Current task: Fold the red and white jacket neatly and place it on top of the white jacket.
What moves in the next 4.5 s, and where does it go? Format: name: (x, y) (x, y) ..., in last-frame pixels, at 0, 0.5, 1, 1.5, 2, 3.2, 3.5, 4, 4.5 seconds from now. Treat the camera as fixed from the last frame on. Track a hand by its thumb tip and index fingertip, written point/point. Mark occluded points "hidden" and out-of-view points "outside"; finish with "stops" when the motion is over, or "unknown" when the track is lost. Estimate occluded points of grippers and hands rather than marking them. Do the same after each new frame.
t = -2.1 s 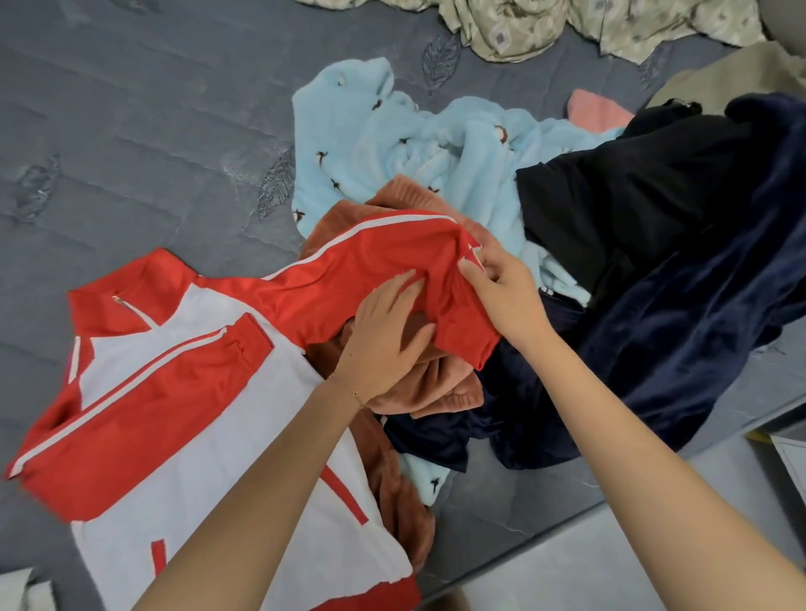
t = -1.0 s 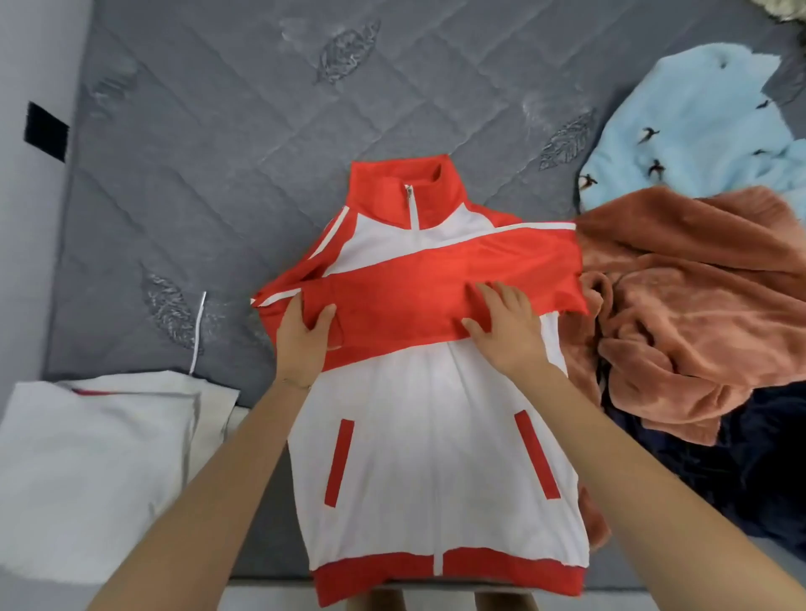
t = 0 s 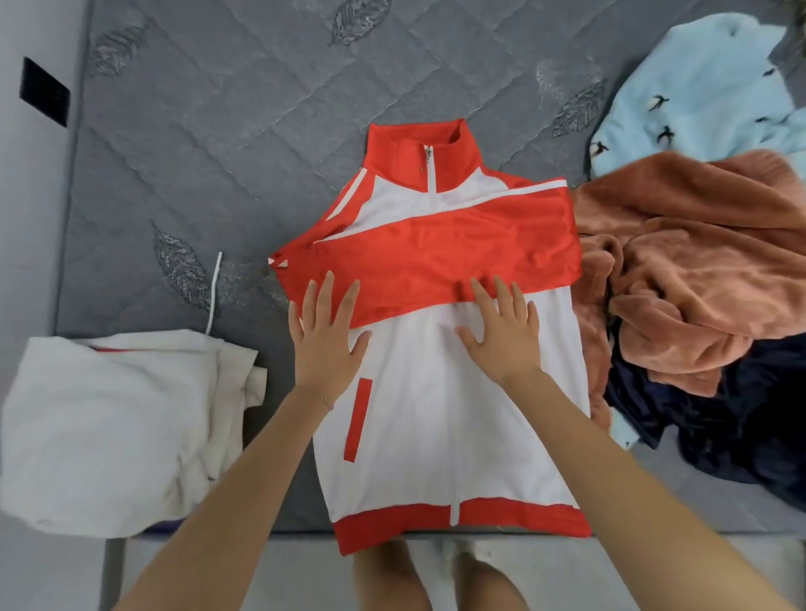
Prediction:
red and white jacket: (441, 325) (444, 335) (444, 335) (441, 332) (447, 344) (423, 262) (424, 245) (427, 239) (432, 239)
left hand: (371, 322)/(353, 282) (415, 447)/(398, 403) (380, 487)/(367, 447) (351, 496)/(318, 473) (376, 491)/(363, 484) (305, 202)/(306, 202) (325, 169)/(321, 170) (399, 207)/(385, 180) (437, 258)/(420, 207)
right hand: (459, 324)/(476, 277) (494, 447)/(505, 396) (533, 483)/(546, 435) (535, 474)/(559, 454) (495, 466)/(497, 448) (539, 183)/(533, 179) (531, 146)/(520, 136) (513, 187)/(545, 167) (560, 197)/(562, 213)

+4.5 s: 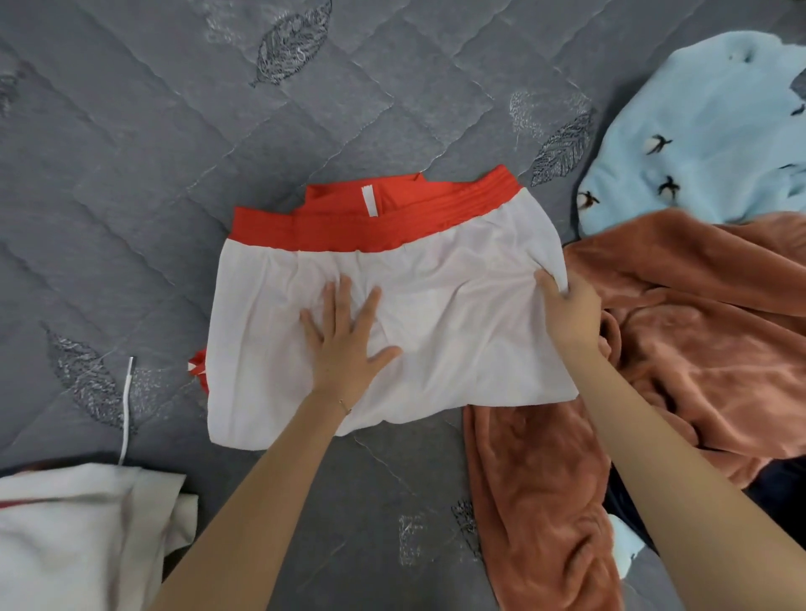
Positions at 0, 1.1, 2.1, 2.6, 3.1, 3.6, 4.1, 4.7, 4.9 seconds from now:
red and white jacket: (393, 315) (317, 316) (306, 313) (316, 313) (338, 446) (352, 455) (329, 458) (337, 467) (332, 494)
left hand: (398, 345)/(373, 286) (295, 332)/(316, 330) (226, 364)/(210, 356) (264, 362)/(243, 356) (280, 499)/(263, 464) (293, 461)/(279, 444) (248, 487)/(179, 472) (280, 516)/(228, 475) (248, 567)/(218, 498)
right hand: (542, 272)/(545, 293) (327, 308)/(316, 277) (320, 335)/(363, 276) (335, 322)/(352, 300) (369, 476)/(384, 452) (348, 536)/(372, 507) (374, 486)/(448, 424) (375, 483)/(392, 438) (372, 523)/(382, 484)

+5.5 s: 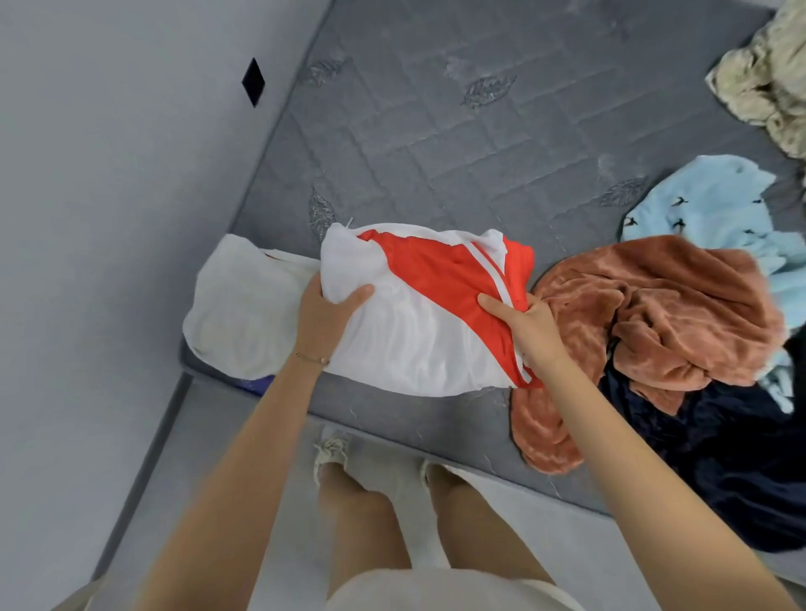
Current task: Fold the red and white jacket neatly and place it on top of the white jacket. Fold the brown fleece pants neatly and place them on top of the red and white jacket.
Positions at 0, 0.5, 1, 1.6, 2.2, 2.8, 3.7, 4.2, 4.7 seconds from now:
red and white jacket: (424, 309) (282, 282) (275, 314) (267, 313) (297, 317) stops
left hand: (371, 284)/(351, 269) (191, 244)/(182, 232) (205, 287)/(197, 278) (206, 299)/(181, 260) (389, 352)/(383, 293) (667, 454)/(669, 383) outside outside/(789, 288) (749, 274)/(730, 243)
right hand: (479, 297)/(483, 293) (303, 277)/(313, 275) (288, 305)/(306, 306) (291, 328)/(335, 298) (445, 401)/(500, 355) (735, 516)/outside outside outside (773, 340)/(776, 338)

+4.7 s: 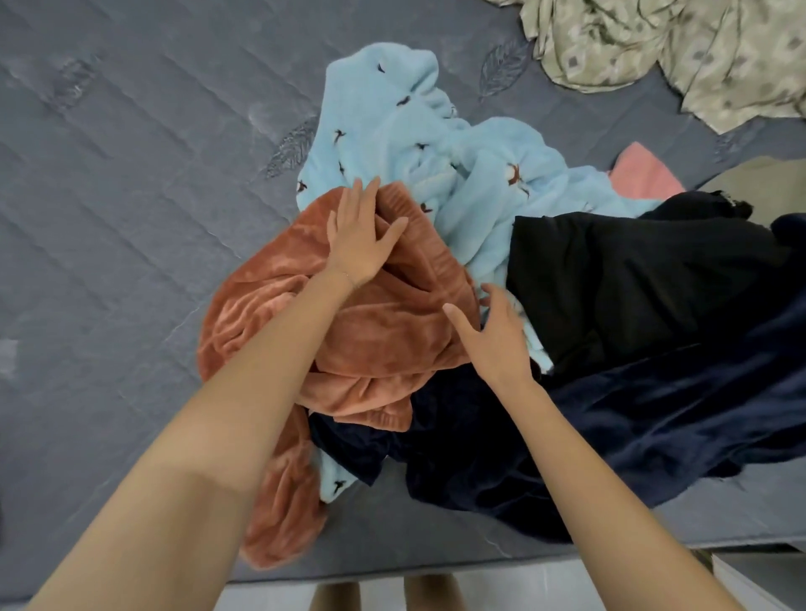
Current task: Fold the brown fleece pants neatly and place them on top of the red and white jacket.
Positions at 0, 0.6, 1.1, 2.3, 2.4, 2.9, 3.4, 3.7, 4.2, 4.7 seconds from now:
brown fleece pants: (359, 328) (347, 339) (206, 362) hidden hidden hidden hidden hidden hidden hidden
left hand: (402, 217)/(374, 180) (357, 239)/(339, 259) outside unknown
right hand: (447, 304)/(484, 284) (440, 325)/(462, 343) (241, 358)/(343, 363) unknown

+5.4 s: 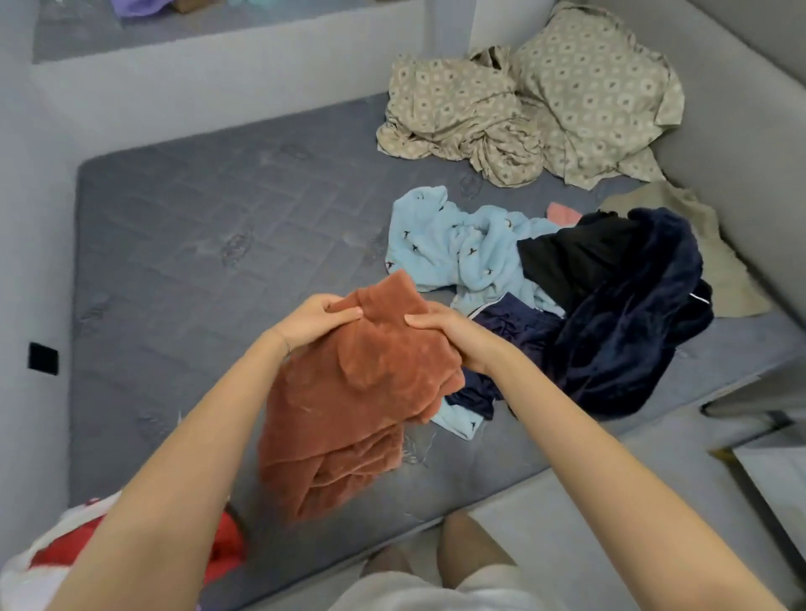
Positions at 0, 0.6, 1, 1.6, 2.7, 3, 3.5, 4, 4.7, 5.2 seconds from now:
brown fleece pants: (356, 397) (430, 362) (404, 362) (400, 379) (393, 383) (390, 378) (393, 375) (400, 373) (380, 368) (406, 369)
left hand: (362, 314)/(356, 325) (469, 303)/(460, 307) (471, 314)/(461, 312) (377, 351)/(365, 333) (306, 444)/(303, 445) (284, 423)/(287, 424) (311, 417)/(296, 403) (306, 436)/(307, 439) (295, 370)/(300, 372) (379, 359)/(374, 346)
right hand: (399, 319)/(391, 319) (494, 305)/(500, 315) (498, 318)/(506, 322) (419, 348)/(427, 315) (326, 425)/(330, 419) (318, 410)/(327, 410) (319, 386)/(327, 393) (330, 375)/(341, 389) (301, 399)/(309, 354) (385, 359)/(386, 337)

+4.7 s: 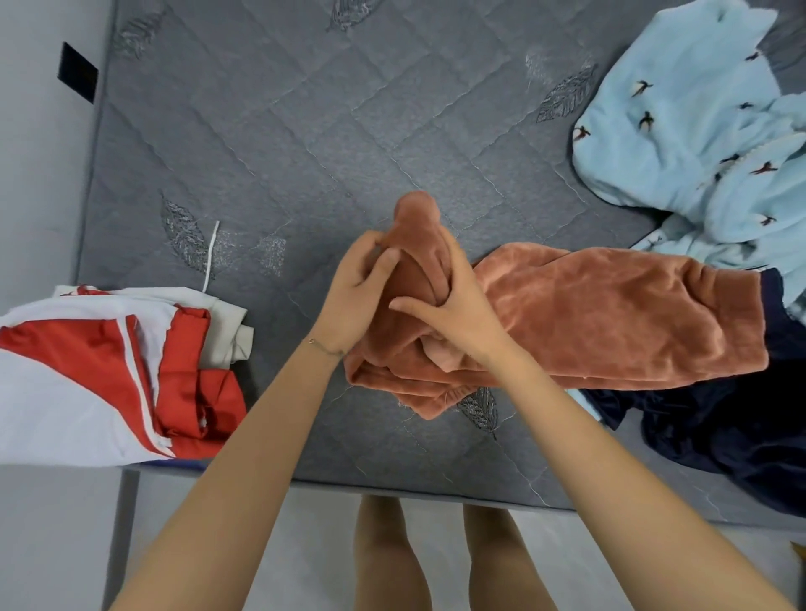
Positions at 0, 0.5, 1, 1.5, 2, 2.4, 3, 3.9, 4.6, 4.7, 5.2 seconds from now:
brown fleece pants: (542, 315) (566, 327) (577, 329) (550, 327) (550, 319) (542, 319) (520, 319) (496, 313) (461, 305) (461, 302) (409, 291)
left hand: (397, 250)/(405, 256) (534, 291)/(532, 265) (618, 318)/(613, 295) (432, 310)/(423, 282) (388, 291)/(384, 301) (378, 274)/(379, 282) (354, 321)/(348, 315) (325, 301)/(325, 311) (303, 306)/(289, 316) (295, 303)/(281, 309) (236, 229)/(215, 239)
right hand: (389, 301)/(425, 230) (543, 296)/(566, 261) (647, 327)/(662, 298) (529, 299)/(539, 254) (444, 310)/(449, 271) (444, 259)/(451, 270) (395, 295)/(400, 257) (366, 258)/(378, 278) (331, 231)/(348, 258) (340, 226)/(354, 254) (327, 218)/(335, 239)

